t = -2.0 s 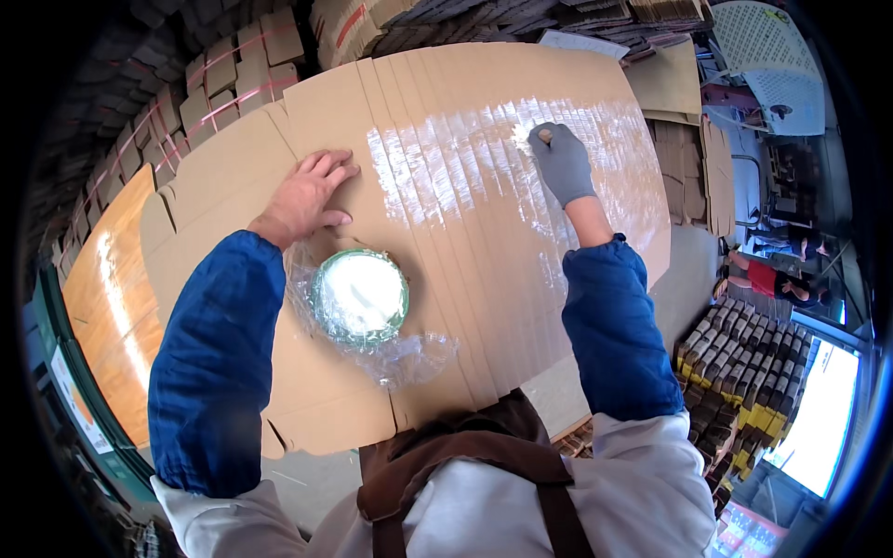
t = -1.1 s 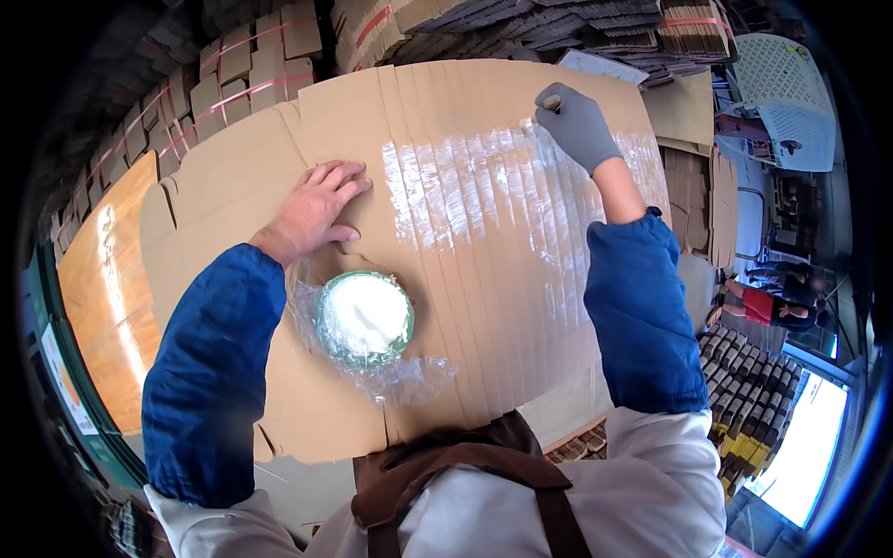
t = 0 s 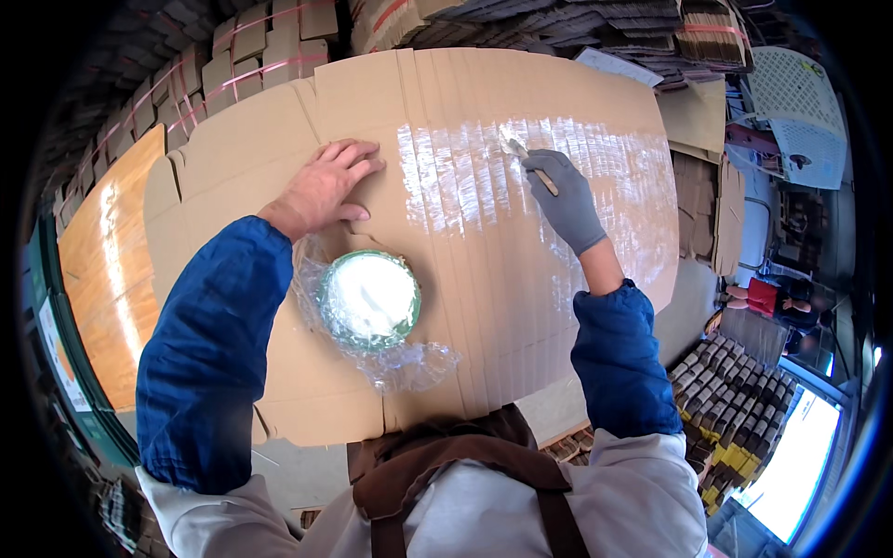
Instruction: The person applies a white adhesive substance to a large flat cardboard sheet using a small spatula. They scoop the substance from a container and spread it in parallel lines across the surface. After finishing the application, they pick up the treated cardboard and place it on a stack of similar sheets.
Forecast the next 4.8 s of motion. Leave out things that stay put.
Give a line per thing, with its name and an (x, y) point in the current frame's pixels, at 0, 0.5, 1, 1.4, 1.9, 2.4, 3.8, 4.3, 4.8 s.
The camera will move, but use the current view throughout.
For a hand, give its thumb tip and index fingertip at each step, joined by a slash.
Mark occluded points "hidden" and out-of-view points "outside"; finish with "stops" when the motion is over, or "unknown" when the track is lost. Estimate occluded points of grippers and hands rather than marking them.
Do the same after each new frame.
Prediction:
wooden-handled glue brush: (526, 159) (520, 138) (528, 136) (559, 139) (560, 142) (499, 141) (443, 135) (486, 155) outside
left hand: (360, 214)/(379, 167) (356, 215)/(378, 165) (356, 217)/(377, 167) (353, 218)/(375, 167) (354, 217)/(376, 165) (359, 217)/(379, 166) (360, 217)/(378, 165) (368, 200)/(386, 160) (427, 248)/(438, 217)
right hand: (531, 173)/(527, 161) (533, 146)/(529, 136) (536, 149)/(534, 137) (560, 147)/(562, 135) (560, 151)/(562, 139) (504, 153)/(504, 140) (448, 151)/(447, 137) (485, 170)/(485, 156) outside

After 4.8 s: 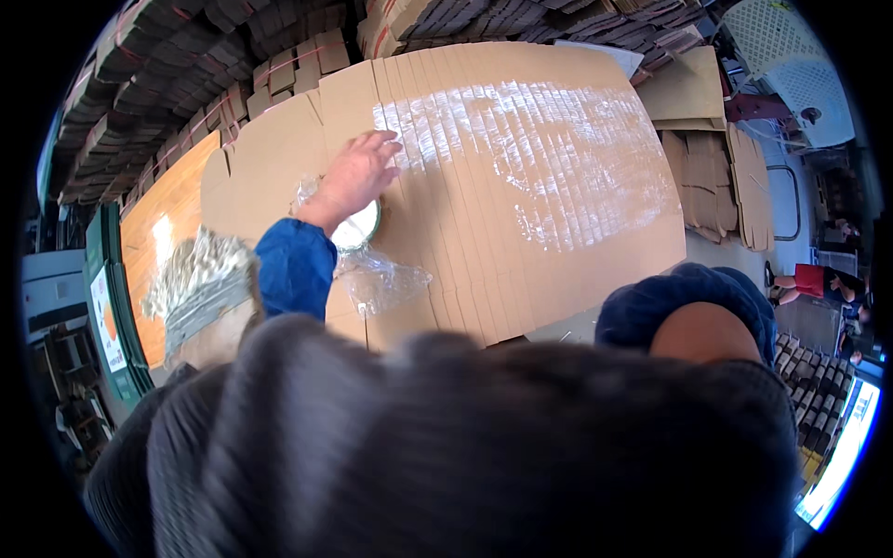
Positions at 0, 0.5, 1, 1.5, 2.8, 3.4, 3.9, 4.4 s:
wooden-handled glue brush: (209, 324) (523, 137) (423, 66) (414, 66) (360, 188) (383, 174) (447, 138) (499, 154)
left hand: (391, 173)/(396, 149) (444, 275)/(437, 249) (445, 257)/(429, 228) (449, 264)/(432, 232) (445, 255)/(431, 230) (447, 252)/(430, 225) (432, 251)/(425, 230) (430, 262)/(421, 232)
right hand: (356, 387)/(325, 375) (580, 187)/(534, 169) (427, 59)/(429, 57) (415, 59)/(414, 61) (349, 181)/(362, 178) (391, 150)/(389, 153) (470, 122)/(461, 131) (495, 146)/(500, 147)

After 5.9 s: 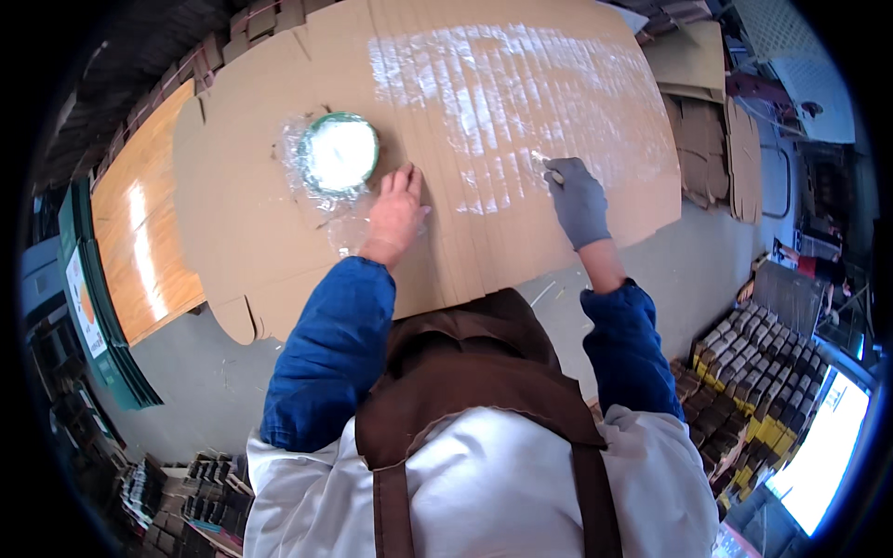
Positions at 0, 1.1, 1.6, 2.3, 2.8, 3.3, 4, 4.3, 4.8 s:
wooden-handled glue brush: (548, 170) (404, 136) (488, 201) (538, 195) (511, 218) (553, 209) (469, 214) (466, 200) (567, 123)
right hand: (553, 176)/(550, 166) (428, 124)/(421, 126) (506, 202)/(507, 196) (526, 211)/(520, 197) (519, 235)/(513, 225) (554, 225)/(553, 215) (467, 240)/(461, 223) (482, 205)/(478, 194) (556, 133)/(553, 130)

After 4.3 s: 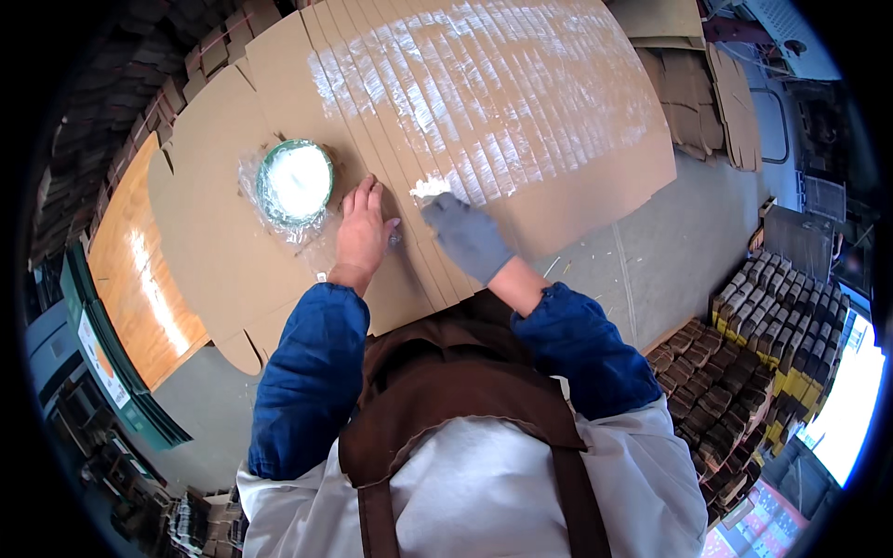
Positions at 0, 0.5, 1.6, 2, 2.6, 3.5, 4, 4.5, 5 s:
wooden-handled glue brush: (437, 199) (532, 96) (464, 21) (466, 11) (430, 33) (550, 42) (561, 84) (557, 113) (541, 139)
right hand: (454, 201)/(448, 190) (522, 109)/(519, 107) (472, 18)/(475, 17) (460, 8)/(460, 5) (442, 24)/(446, 25) (544, 37)/(545, 36) (563, 89)/(563, 87) (562, 117)/(562, 115) (550, 142)/(551, 139)

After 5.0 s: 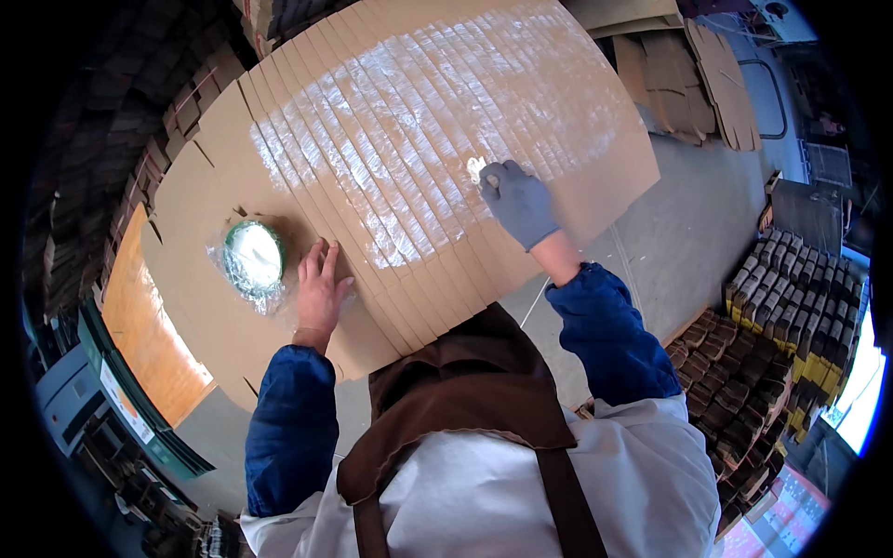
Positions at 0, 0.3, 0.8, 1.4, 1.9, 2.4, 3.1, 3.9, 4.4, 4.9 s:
wooden-handled glue brush: (484, 174) (486, 160) (445, 118) (499, 172) (513, 161) (602, 119) (526, 57) (470, 25) (528, 8) outside
left hand: (346, 284)/(334, 245) (347, 281)/(334, 243) (350, 285)/(336, 247) (352, 280)/(339, 242) (335, 288)/(326, 248) (332, 291)/(323, 252) (338, 297)/(324, 257) (343, 304)/(328, 262) stops
right hand: (493, 175)/(495, 171) (489, 158)/(491, 155) (452, 108)/(457, 107) (496, 190)/(497, 184) (533, 172)/(525, 160) (599, 128)/(596, 119) (536, 68)/(530, 60) (492, 21)/(484, 20) (530, 16)/(526, 9) (554, 0)/outside

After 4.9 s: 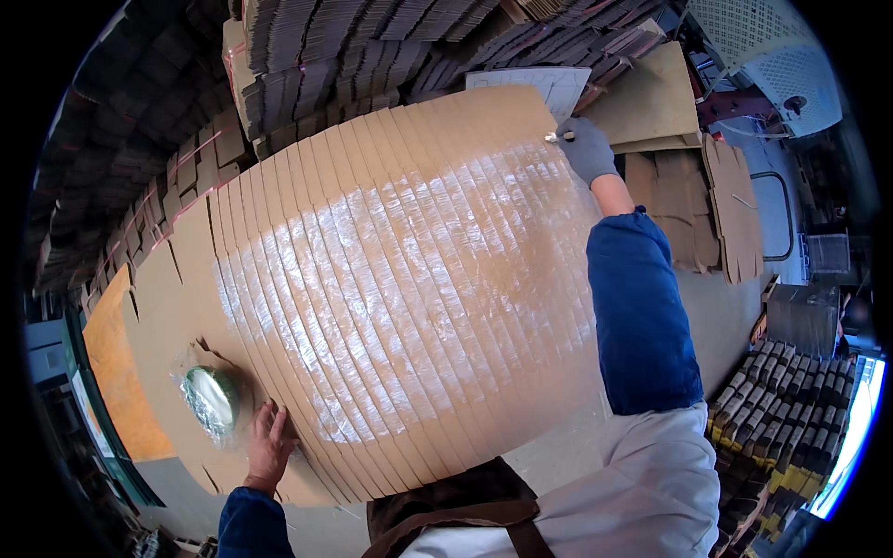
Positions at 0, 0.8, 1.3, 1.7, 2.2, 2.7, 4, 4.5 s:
wooden-handled glue brush: (561, 137) (224, 390) (219, 403) (230, 366) (483, 188) (523, 169) (519, 154) (565, 140)
left hand: (294, 447)/(283, 411) (304, 439)/(289, 406) (312, 426)/(294, 395) (310, 427)/(292, 397) (303, 437)/(289, 402) (293, 445)/(282, 409) (291, 451)/(280, 414) (291, 453)/(280, 416)
right hand: (559, 138)/(558, 131) (250, 396)/(230, 397) (236, 405)/(220, 409) (235, 356)/(234, 352) (478, 209)/(478, 191) (529, 182)/(522, 171) (527, 163)/(525, 151) (558, 142)/(558, 134)

